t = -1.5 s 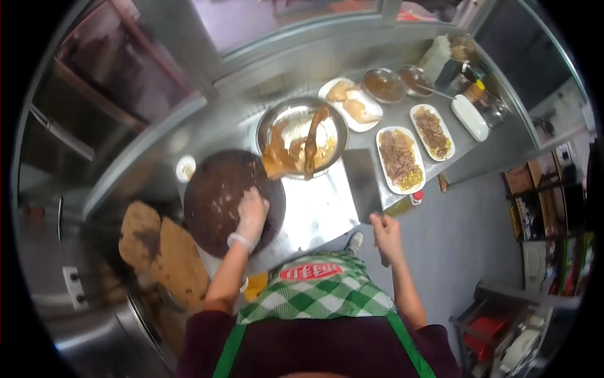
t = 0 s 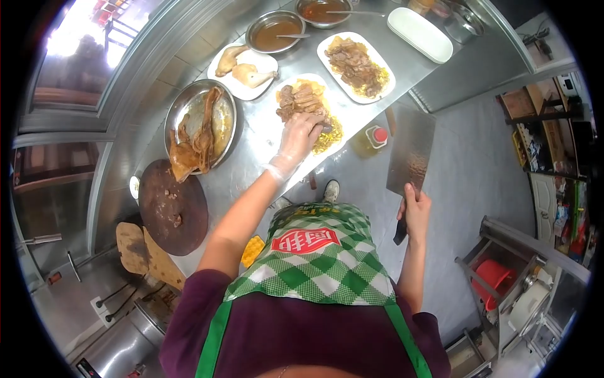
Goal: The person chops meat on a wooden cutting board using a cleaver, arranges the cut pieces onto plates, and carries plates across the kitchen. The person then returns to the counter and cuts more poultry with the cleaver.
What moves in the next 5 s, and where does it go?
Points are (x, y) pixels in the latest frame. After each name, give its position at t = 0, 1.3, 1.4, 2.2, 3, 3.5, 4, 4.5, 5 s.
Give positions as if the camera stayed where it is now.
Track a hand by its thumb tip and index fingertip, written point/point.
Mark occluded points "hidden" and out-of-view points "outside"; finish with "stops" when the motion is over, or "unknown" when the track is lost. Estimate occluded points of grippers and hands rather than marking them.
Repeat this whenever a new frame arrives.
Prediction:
steel cleaver: (411, 156) (400, 157) (397, 154) (209, 186) (176, 228) (175, 212) (173, 223) stops
left hand: (320, 128)/(322, 121) (326, 133)/(315, 111) (324, 133)/(310, 110) (170, 229)/(163, 227) (176, 225)/(170, 223) stops
right hand: (408, 185)/(403, 197) (400, 186)/(397, 195) (397, 183)/(394, 188) (228, 211)/(237, 217) (191, 238)/(195, 234) (190, 219)/(194, 216) (189, 227)/(193, 222) (192, 231)/(197, 227) (189, 228)/(192, 224)

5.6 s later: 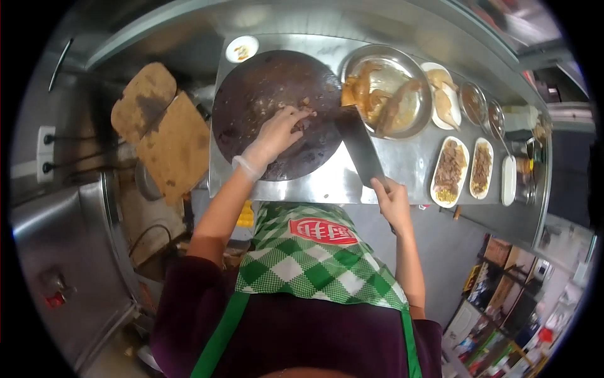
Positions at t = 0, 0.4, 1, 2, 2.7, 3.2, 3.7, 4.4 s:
steel cleaver: (361, 148) (399, 182) (468, 235) (482, 248) stops
small dark meat pieces: (304, 121) (320, 121) (466, 180) (491, 186) hidden hidden hidden hidden
left hand: (300, 132)/(305, 116) (316, 128)/(321, 120) (471, 180)/(466, 177) (490, 189)/(491, 186) (489, 189)/(490, 186) (484, 199)/(490, 185) (496, 168)/(498, 160) (487, 196)/(492, 184)
right hand: (372, 183)/(373, 186) (402, 215)/(395, 222) (460, 255)/(453, 260) (475, 260)/(470, 265) stops

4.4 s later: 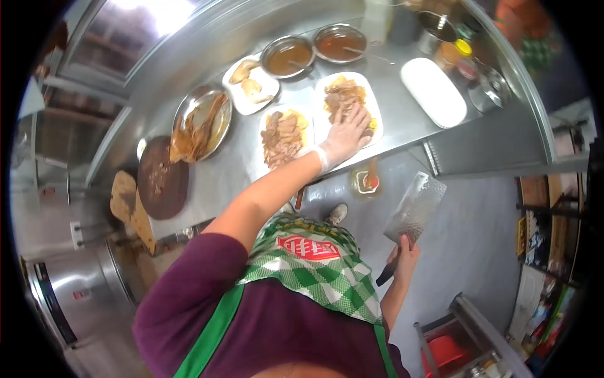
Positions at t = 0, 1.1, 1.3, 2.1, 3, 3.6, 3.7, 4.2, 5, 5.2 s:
steel cleaver: (414, 210) (414, 199) (413, 198) (390, 185) (381, 180) (232, 181) (209, 182) (205, 183) (222, 175) (230, 180)
white plate of sliced meat: (285, 140) (296, 138) (302, 136) stops
left hand: (368, 138)/(368, 115) (261, 148)/(265, 141) (267, 146)/(271, 139) (296, 157)/(288, 137) (301, 137)/(291, 114) (161, 173)/(158, 164) (152, 180)/(146, 174) (159, 187)/(151, 181) (158, 160)/(156, 157) (167, 125)/(172, 122)
right hand: (405, 236)/(399, 244) (407, 227)/(401, 234) (406, 226)/(400, 233) (385, 215)/(381, 225) (376, 212)/(371, 216) (236, 210)/(239, 218) (215, 210)/(220, 216) (209, 209)/(216, 212) (224, 201)/(227, 208) (230, 207)/(232, 214)

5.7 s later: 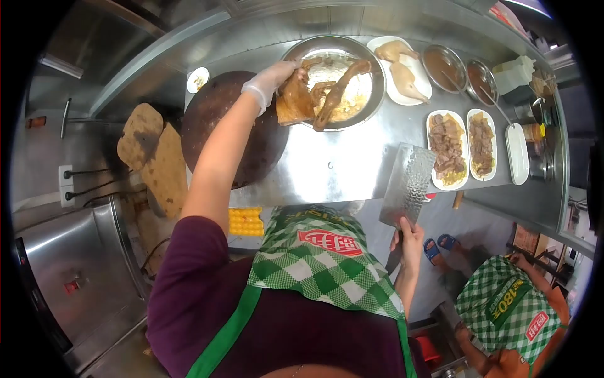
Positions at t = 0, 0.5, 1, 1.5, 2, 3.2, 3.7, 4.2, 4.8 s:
steel cleaver: (407, 187) (321, 142) (215, 141) (238, 136) (209, 142) (227, 134) (166, 114) (214, 124) (219, 119)
braised duck leg: (294, 98) (222, 149) (213, 158) (214, 156) (213, 155) (215, 153) (218, 150) (220, 153) (216, 159)
left hand: (302, 63)/(306, 73) (186, 160)/(191, 154) (195, 171)/(199, 172) (198, 170)/(201, 173) (201, 172)/(201, 173) (204, 158)/(197, 146) (211, 164)/(203, 153) (210, 168)/(202, 156) (205, 175)/(194, 161)
right hand: (404, 217)/(396, 222) (340, 177)/(344, 189) (235, 166)/(246, 167) (256, 165)/(263, 170) (229, 163)/(241, 165) (244, 158)/(257, 163) (185, 148)/(198, 149) (230, 138)/(240, 149) (233, 147)/(244, 155)

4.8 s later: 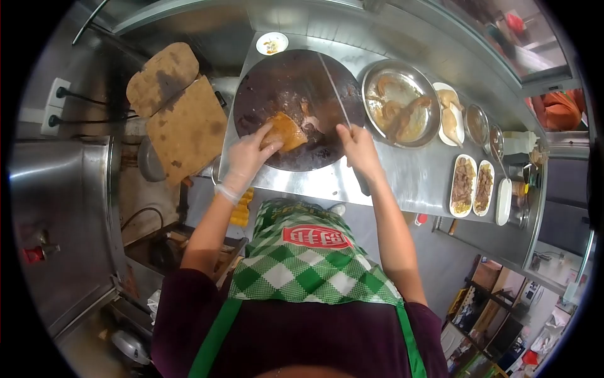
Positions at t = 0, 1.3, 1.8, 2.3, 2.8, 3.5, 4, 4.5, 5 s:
steel cleaver: (331, 94) (345, 143) (316, 138) (404, 201) (451, 264) (462, 256) (463, 256) (453, 235) (447, 237)
braised duck leg: (283, 132) (283, 71) stops
small cut of duck meat: (311, 124) (307, 129) (297, 129) (356, 137) (472, 209) hidden hidden hidden hidden
left hand: (280, 145)/(269, 125) (298, 137)/(298, 128) (296, 135)/(293, 127) (346, 138)/(345, 141) (466, 210)/(462, 208) (466, 206)/(474, 193) (471, 202)/(476, 189) (330, 133)/(326, 114) (332, 135)/(323, 141)
right hand: (340, 128)/(340, 140) (355, 176)/(355, 186) (329, 169)/(334, 177) (405, 229)/(397, 235) (444, 280)/(437, 281) (458, 272)/(451, 272) (458, 271)/(451, 273) (451, 259)/(442, 263) (441, 259)/(433, 263)

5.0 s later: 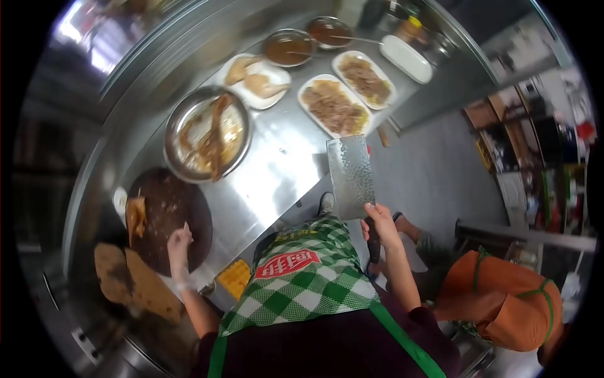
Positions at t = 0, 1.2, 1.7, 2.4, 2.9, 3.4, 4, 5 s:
steel cleaver: (351, 179) (440, 139) (441, 132) (216, 162) (193, 232) (189, 229) (199, 212) (210, 198)
long metal ladle: (355, 39) (355, 39) (355, 39) (355, 39) (355, 39) (348, 17) (357, 25) (361, 31)
pink sliver of duck meat: (187, 230) (365, 70) hidden hidden hidden hidden hidden hidden
left hand: (187, 227)/(189, 234) (379, 73)/(380, 68) (385, 74)/(377, 62) (269, 209)/(249, 206) (236, 251)/(227, 258) (225, 243)/(216, 252) (218, 240)/(211, 249) (319, 138)/(315, 145)
right hand: (367, 204)/(364, 213) (439, 164)/(436, 171) (440, 157)/(437, 164) (250, 207)/(233, 184) (363, 41)/(363, 45) (362, 9)/(363, 18) (369, 21)/(366, 25) (373, 26)/(367, 28)

